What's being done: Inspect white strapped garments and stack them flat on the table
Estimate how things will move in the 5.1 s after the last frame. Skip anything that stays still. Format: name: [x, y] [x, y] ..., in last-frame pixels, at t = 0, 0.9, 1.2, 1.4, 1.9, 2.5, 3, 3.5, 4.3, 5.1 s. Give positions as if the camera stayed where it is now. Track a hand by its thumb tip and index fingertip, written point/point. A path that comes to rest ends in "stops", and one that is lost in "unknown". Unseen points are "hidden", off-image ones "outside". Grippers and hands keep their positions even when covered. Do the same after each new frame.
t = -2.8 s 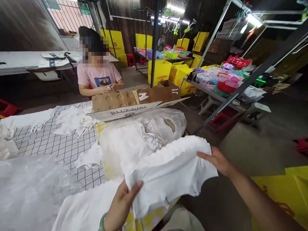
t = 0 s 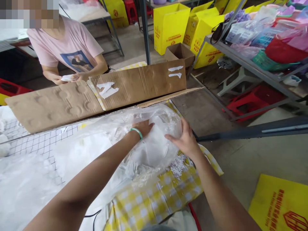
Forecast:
stack of white garments: hidden [124, 149] [125, 152] [119, 153] [122, 148] stops
large clear plastic bag: [125, 151] [128, 146] [133, 146] [129, 144] [119, 148] stops
white strapped garment: hidden [34, 171] [34, 171] [34, 171] [64, 158] outside outside outside outside outside
right hand: [166, 132]/[175, 120] [119, 140]/[109, 134] [123, 127]/[122, 123] [121, 127]/[121, 123] [105, 162]/[103, 152] [7, 192]/[4, 174] outside outside outside outside

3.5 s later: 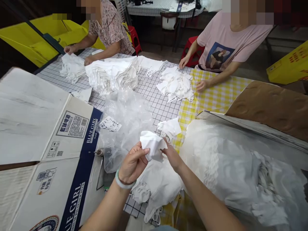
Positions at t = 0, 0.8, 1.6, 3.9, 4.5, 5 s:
white strapped garment: [153, 145] [148, 149] [146, 149] outside outside outside
left hand: [149, 146]/[151, 137] [136, 148]/[140, 147] [134, 151]/[134, 148] outside unknown
right hand: [163, 137]/[157, 146] [160, 130]/[158, 140] [158, 131]/[150, 136] outside unknown

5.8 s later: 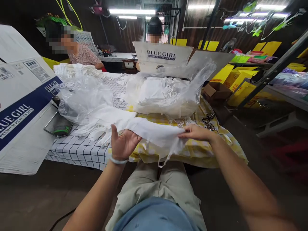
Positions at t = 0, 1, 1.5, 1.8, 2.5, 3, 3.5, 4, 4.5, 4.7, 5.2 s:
white strapped garment: [156, 136] [151, 140] [153, 144] [154, 143] [147, 159] [160, 134] stops
left hand: [114, 125]/[136, 120] [126, 133]/[127, 130] [137, 131]/[133, 129] [134, 131]/[133, 129] [115, 148]/[108, 148] [144, 122]/[141, 120] [150, 127]/[150, 120] [130, 121]/[132, 119] [177, 142]/[178, 134] [177, 143]/[176, 133] [127, 117]/[130, 117]
right hand: [180, 138]/[178, 140] [179, 145]/[176, 141] [173, 135]/[178, 137] [172, 134]/[176, 134] [194, 142]/[195, 140] [180, 122]/[180, 123] [172, 128]/[174, 122] [181, 134]/[181, 136] [177, 162]/[178, 162] [178, 167]/[178, 166] [145, 129]/[144, 131]

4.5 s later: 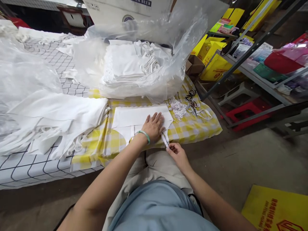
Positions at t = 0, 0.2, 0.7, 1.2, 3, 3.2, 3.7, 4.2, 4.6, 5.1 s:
white strapped garment: [63, 112] [63, 112] [63, 112] [73, 113] [111, 90] [143, 128] [144, 118] stops
left hand: [165, 128]/[164, 118] [165, 128]/[162, 116] [91, 109]/[96, 107] [32, 98]/[34, 97] unknown
right hand: [167, 148]/[168, 148] [169, 153]/[169, 151] [125, 123]/[123, 124] [96, 105]/[97, 107] [207, 62]/[202, 59] [215, 103]/[211, 98] [167, 105]/[167, 106] [167, 108]/[166, 104] [168, 111]/[166, 106] [163, 153]/[163, 147]

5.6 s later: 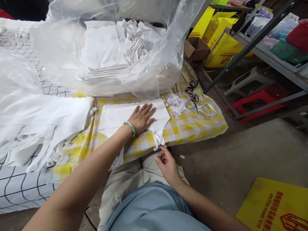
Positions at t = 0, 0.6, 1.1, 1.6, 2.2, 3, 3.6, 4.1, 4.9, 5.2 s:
white strapped garment: [132, 119] [136, 119] [126, 122] [134, 120] [140, 118] stops
white strapped garment: [46, 116] [46, 116] [46, 116] [46, 116] [46, 116] [56, 116] [55, 119] [60, 116] [48, 115] [49, 114]
left hand: [154, 119]/[155, 108] [155, 119]/[155, 108] [95, 112]/[103, 113] [116, 167]/[118, 163] [6, 159]/[19, 150] [2, 100]/[10, 100] [12, 81]/[13, 76] [52, 82]/[51, 76] [1, 104]/[2, 99] [14, 105]/[10, 105]
right hand: [155, 157]/[157, 148] [156, 151]/[154, 155] [139, 175]/[137, 177] [105, 129]/[101, 118] [99, 123]/[98, 116] [80, 108]/[82, 106] [78, 108]/[79, 110] [81, 107]/[77, 103] [77, 111]/[76, 111] [71, 112]/[72, 104]

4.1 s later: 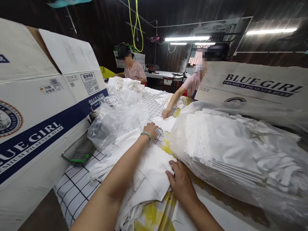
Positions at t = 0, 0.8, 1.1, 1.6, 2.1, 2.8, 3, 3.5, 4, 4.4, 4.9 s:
white strapped garment: [152, 168] [147, 163] [147, 162] [130, 162] hidden outside outside outside outside outside outside
white strapped garment: hidden hidden hidden hidden [139, 164] [139, 164] [139, 164] [139, 164] [139, 164] [146, 161] [146, 163]
left hand: [157, 132]/[158, 127] [131, 138]/[133, 134] [134, 140]/[133, 139] [107, 125]/[107, 124] unknown
right hand: [170, 170]/[168, 164] [170, 178]/[169, 178] [166, 177]/[167, 166] [165, 177]/[171, 161] unknown

